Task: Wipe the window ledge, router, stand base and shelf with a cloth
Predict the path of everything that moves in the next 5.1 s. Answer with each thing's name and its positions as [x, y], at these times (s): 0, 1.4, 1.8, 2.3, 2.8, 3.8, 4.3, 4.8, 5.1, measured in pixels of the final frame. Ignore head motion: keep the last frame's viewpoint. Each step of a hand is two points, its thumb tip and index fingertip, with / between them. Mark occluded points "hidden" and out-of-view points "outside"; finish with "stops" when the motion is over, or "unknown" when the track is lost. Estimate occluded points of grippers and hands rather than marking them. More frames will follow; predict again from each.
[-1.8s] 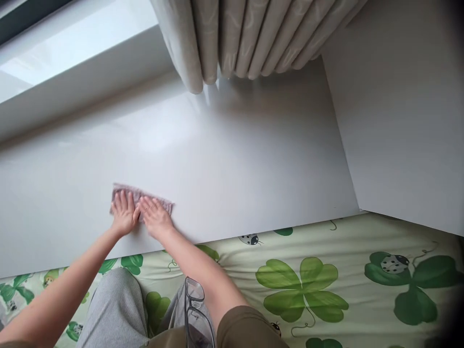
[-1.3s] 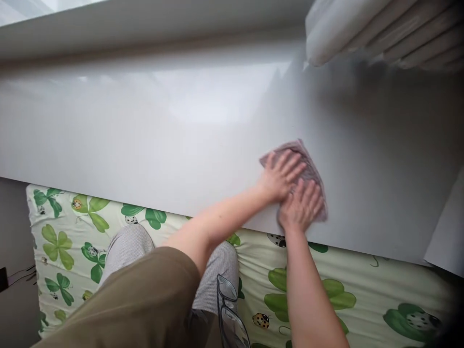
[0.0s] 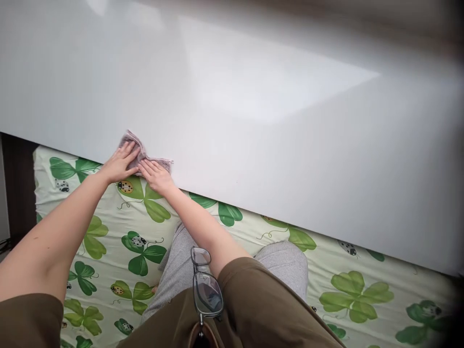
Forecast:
mauve cleaning cloth: [143, 159] [258, 201] [370, 182] outside outside outside outside outside outside
left hand: [139, 165]/[140, 148] [249, 184]/[252, 190] [401, 144]/[365, 158] [380, 89]/[373, 69] [344, 97]/[331, 86] [342, 104]/[338, 89] [362, 94]/[358, 82] [134, 60]/[137, 66] [130, 84]/[131, 79]
right hand: [146, 174]/[138, 165] [286, 184]/[272, 186] [378, 176]/[358, 163] outside outside outside outside outside outside

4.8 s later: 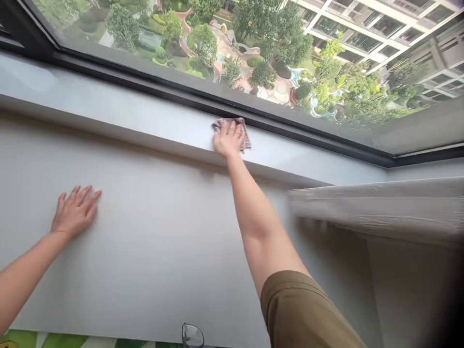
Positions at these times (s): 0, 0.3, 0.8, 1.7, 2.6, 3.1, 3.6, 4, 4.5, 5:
mauve cleaning cloth: [233, 133] [146, 116] [224, 141] [165, 123] [121, 107] outside [82, 100] [44, 80] [2, 87] hidden
left hand: [96, 198]/[101, 190] [89, 203]/[93, 193] [96, 208]/[103, 197] [107, 207]/[114, 195] outside/[2, 158] [3, 171]/[8, 160] outside/[10, 158] outside outside outside
right hand: [217, 134]/[227, 122] [127, 121]/[135, 108] [211, 134]/[222, 127] [152, 120]/[169, 116] [107, 102]/[130, 102] outside [68, 101]/[87, 92] [32, 88]/[48, 77] outside/[15, 86] unknown

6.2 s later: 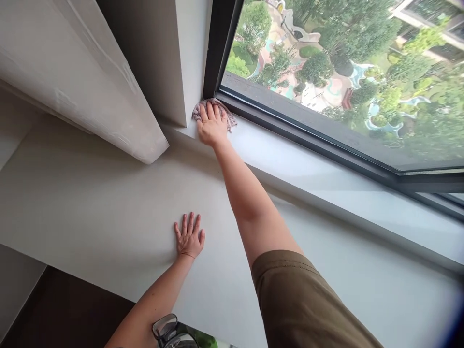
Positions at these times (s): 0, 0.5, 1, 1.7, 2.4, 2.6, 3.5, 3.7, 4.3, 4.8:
mauve cleaning cloth: [215, 115] [216, 143] [280, 267] [278, 224] [276, 192] [184, 225] [152, 261] [205, 212] [166, 277] [151, 254]
left hand: [200, 230]/[198, 215] [216, 219]/[215, 204] [254, 231]/[258, 216] [182, 245]/[194, 237] [171, 233]/[180, 220] [169, 232]/[177, 218] [144, 241]/[146, 232] [131, 264]/[135, 255] [148, 267]/[153, 257] [120, 280]/[129, 267]
right hand: [196, 121]/[198, 107] [203, 150]/[198, 147] [300, 271]/[294, 262] unknown

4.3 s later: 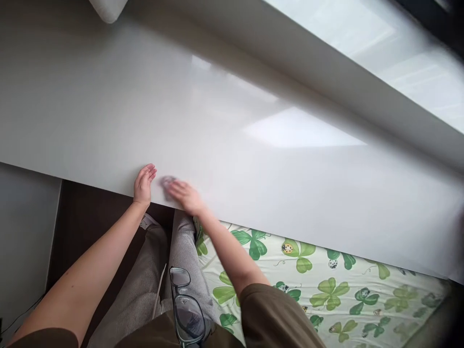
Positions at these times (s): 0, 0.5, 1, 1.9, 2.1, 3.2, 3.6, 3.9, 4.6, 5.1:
mauve cleaning cloth: [170, 187] [150, 168] [257, 211] [77, 178] [89, 196] [50, 284] [75, 273] [136, 222] [196, 189] [200, 183]
left hand: [148, 172]/[152, 167] [122, 183]/[129, 176] [109, 195]/[122, 190] [65, 219]/[80, 212] [63, 222]/[80, 211] [60, 293]/[55, 287] [64, 286]/[69, 274] [96, 245]/[103, 241] [172, 192]/[178, 189] [178, 189]/[183, 187]
right hand: [184, 199]/[172, 191] [161, 182]/[153, 169] [249, 210]/[256, 198] [86, 185]/[78, 175] [91, 195]/[82, 195] [38, 295]/[54, 277] [70, 267]/[84, 257] [134, 216]/[141, 216] [199, 187]/[202, 185] [199, 181]/[203, 179]

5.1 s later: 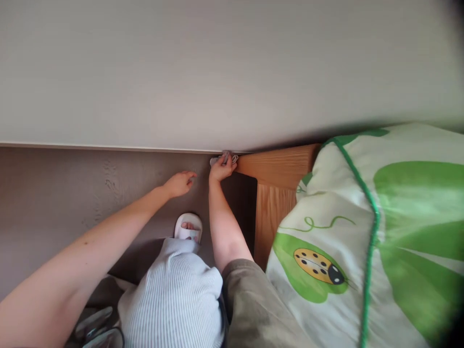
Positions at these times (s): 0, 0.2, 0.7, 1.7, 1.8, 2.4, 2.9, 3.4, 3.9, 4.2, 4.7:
mauve cleaning cloth: [224, 159] [207, 159] [156, 158] [85, 152] [64, 152] [1, 153] outside outside outside outside outside
left hand: [190, 183]/[197, 177] [182, 184]/[189, 180] [141, 182]/[149, 169] [78, 177]/[76, 156] [63, 177]/[60, 155] [17, 177]/outside outside outside outside outside outside
right hand: [224, 156]/[226, 152] [207, 157]/[210, 151] [149, 159]/[150, 152] [77, 160]/[79, 150] [56, 160]/[58, 151] outside/[4, 156] outside outside outside outside outside

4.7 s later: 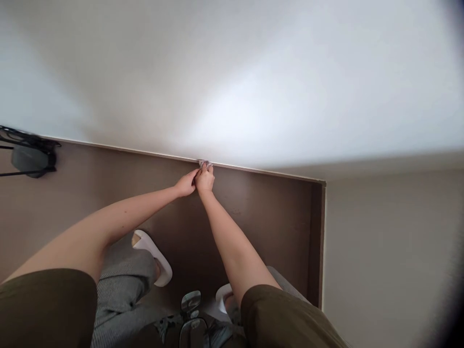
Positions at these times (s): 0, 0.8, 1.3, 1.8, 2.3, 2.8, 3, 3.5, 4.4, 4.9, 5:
mauve cleaning cloth: [205, 166] [162, 160] [155, 159] [132, 152] [96, 155] outside outside outside outside outside outside
left hand: [196, 185]/[203, 170] [158, 178]/[161, 165] [149, 176]/[153, 161] [133, 173]/[130, 158] [102, 162]/[91, 153] outside outside outside outside outside outside
right hand: [203, 170]/[204, 164] [160, 164]/[161, 159] [154, 162]/[153, 157] [129, 157]/[132, 154] [91, 153]/[88, 155] outside outside outside outside outside outside

